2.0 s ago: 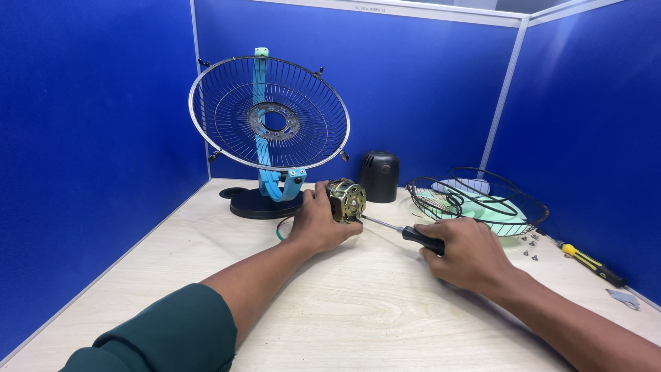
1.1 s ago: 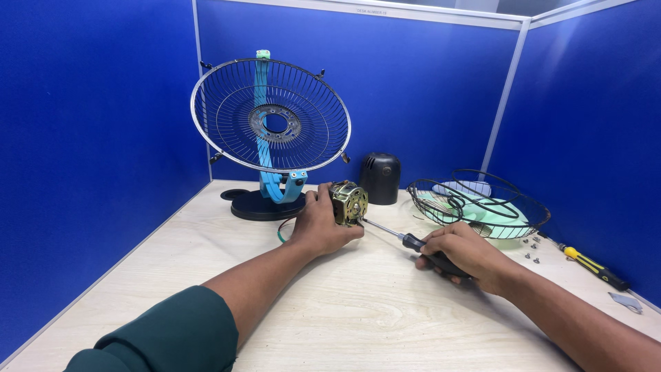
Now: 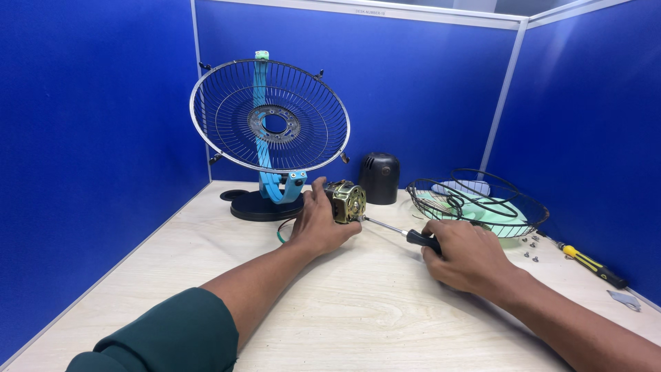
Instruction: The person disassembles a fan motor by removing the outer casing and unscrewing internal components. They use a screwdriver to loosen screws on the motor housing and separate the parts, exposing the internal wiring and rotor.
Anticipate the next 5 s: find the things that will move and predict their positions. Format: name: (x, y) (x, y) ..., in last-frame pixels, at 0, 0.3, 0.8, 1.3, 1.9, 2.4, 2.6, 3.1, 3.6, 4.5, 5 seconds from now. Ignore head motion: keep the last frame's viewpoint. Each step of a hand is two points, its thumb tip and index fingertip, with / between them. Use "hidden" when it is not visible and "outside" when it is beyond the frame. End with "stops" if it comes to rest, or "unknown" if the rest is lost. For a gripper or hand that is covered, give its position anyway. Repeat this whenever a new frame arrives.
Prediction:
black-handled screwdriver: (418, 239) (427, 237) (430, 240) (433, 244) (427, 245) stops
short metal screw: (365, 218) (374, 220) hidden hidden hidden hidden hidden (532, 260) hidden hidden (534, 259)
curved flat metal link: hidden (363, 226) (362, 226) (363, 228) (363, 233) (363, 238) (363, 239) (365, 234) (374, 221) (411, 226) (561, 214)
left hand: (357, 231)/(320, 178) (358, 237)/(341, 192) (361, 236)/(356, 219) (365, 234)/(357, 229) (402, 257)/(385, 246) (384, 246)/(373, 236) (361, 245)/(350, 242) (352, 247)/(350, 241) (362, 243)/(364, 244) (395, 251)/(401, 243) (360, 221)/(358, 203)
right hand: (428, 252)/(430, 237) (443, 251)/(441, 241) (442, 248)/(443, 245) (443, 256)/(445, 248) (414, 245)/(417, 247) (439, 239)/(442, 242) (481, 240)/(485, 237) (533, 255)/(541, 257) (485, 225)/(486, 228) (446, 235)/(443, 229) (588, 227)/(592, 222)

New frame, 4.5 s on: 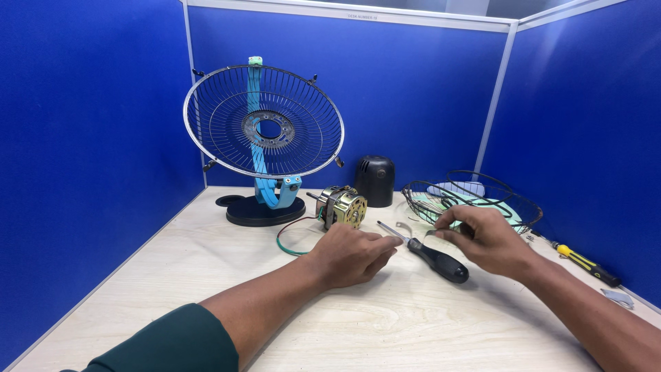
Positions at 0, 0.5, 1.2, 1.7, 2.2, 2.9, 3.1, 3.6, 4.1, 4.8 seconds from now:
black-handled screwdriver: (420, 249) (420, 249) (420, 249) (422, 248) (428, 248) (433, 224) (435, 214) (422, 220) (419, 223) (419, 218)
curved flat metal link: (405, 228) (554, 213) (540, 251) stops
left hand: (390, 253)/(396, 245) (356, 224)/(353, 206) (349, 226)/(315, 193) (358, 225)/(330, 197) (350, 225)/(319, 187) (354, 229)/(321, 197) (355, 228)/(324, 196) stops
right hand: (441, 236)/(437, 231) (581, 225)/(585, 221) (550, 234)/(552, 228) (435, 247)/(445, 248) (446, 262)/(444, 252) (446, 239)/(447, 229) (453, 223)/(449, 213) (441, 227)/(437, 220) (435, 228)/(432, 228) (428, 232)/(428, 226)

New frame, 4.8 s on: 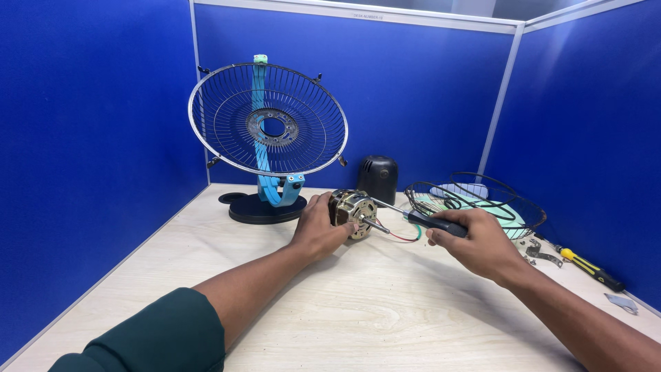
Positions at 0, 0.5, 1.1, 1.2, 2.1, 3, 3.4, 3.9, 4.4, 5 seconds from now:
metal fan motor with wires: (352, 213) (352, 213) (353, 213) (353, 213) (352, 216) (350, 225) stops
black-handled screwdriver: (420, 219) (418, 218) (420, 223) (420, 222) (420, 224) (428, 213) (429, 216) (429, 217) (428, 222) (427, 233)
left hand: (355, 228)/(330, 195) (354, 227)/(331, 196) (354, 228)/(332, 195) (355, 227)/(333, 195) (364, 217)/(346, 185) (370, 218)/(350, 202) stops
right hand: (430, 234)/(429, 228) (437, 240)/(441, 227) (445, 244)/(438, 220) (445, 244)/(433, 214) (437, 242)/(433, 223) (456, 217)/(452, 212) (459, 226)/(452, 216) (460, 214)/(451, 220) (454, 237)/(452, 226) (450, 230)/(443, 242)

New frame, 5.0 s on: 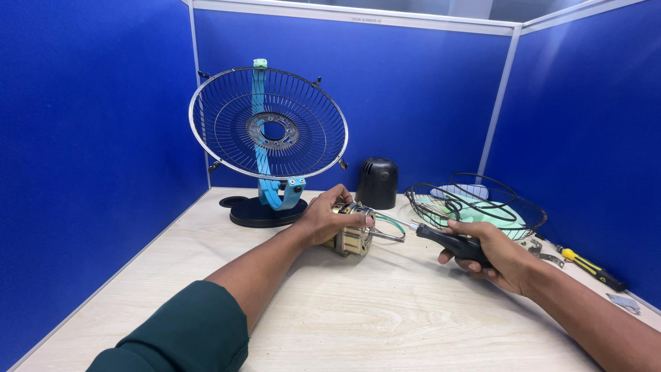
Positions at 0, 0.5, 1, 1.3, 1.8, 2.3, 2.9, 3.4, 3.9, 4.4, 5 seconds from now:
black-handled screwdriver: (429, 234) (427, 221) (430, 223) (429, 227) (429, 223) (430, 218) (429, 218) (431, 218) stops
right hand: (452, 230)/(445, 242) (465, 210)/(453, 227) (460, 221)/(458, 232) (452, 237)/(449, 233) (462, 217)/(454, 230) (460, 210)/(453, 224) (456, 230)/(456, 218) (460, 226)/(459, 220) (463, 209)/(454, 221) (457, 224)/(456, 220) (457, 218)/(453, 230)

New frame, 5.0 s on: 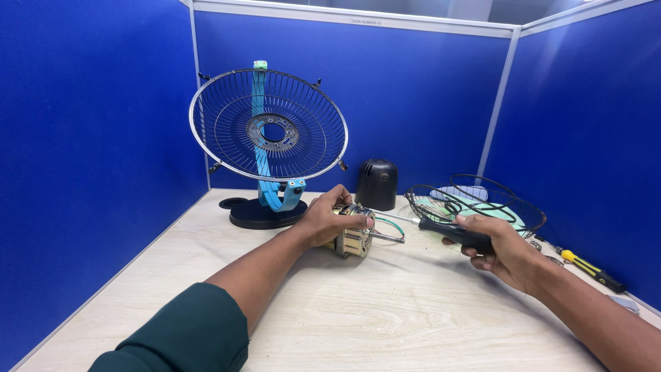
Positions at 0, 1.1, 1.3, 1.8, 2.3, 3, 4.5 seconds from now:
black-handled screwdriver: (431, 225) (439, 231) (428, 235) (416, 243) hidden hidden hidden
left hand: (370, 224)/(351, 207) (370, 223)/(351, 207) (371, 222)/(350, 207) (369, 220)/(347, 205) (369, 222)/(347, 204) (349, 194)/(348, 207) (367, 199)/(362, 196)
right hand: (458, 220)/(454, 232) (464, 240)/(457, 238) (446, 247)/(445, 238) (424, 253)/(430, 239) (372, 204)/(364, 204) (371, 204)/(368, 211) (371, 198)/(367, 197)

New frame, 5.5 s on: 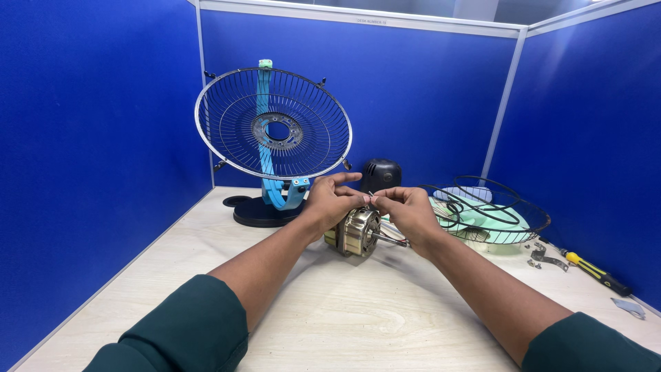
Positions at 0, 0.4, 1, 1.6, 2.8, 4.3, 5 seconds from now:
black-handled screwdriver: hidden hidden (419, 246) (419, 246) (419, 246) (431, 218) (436, 230)
motor housing screw: (370, 194) (370, 196) (379, 192) (426, 213) (545, 267) (553, 272) (553, 272)
left hand: (365, 201)/(359, 178) (363, 201)/(359, 179) (356, 197)/(354, 186) (360, 223)/(359, 206) (358, 221)/(358, 207) (355, 196)/(349, 220) (347, 212)/(352, 200)
right hand: (375, 201)/(373, 201) (373, 200)/(369, 197) (377, 195)/(374, 201) (429, 217)/(426, 226) (555, 273)/(556, 267) (449, 225)/(440, 229) (461, 235)/(451, 233)

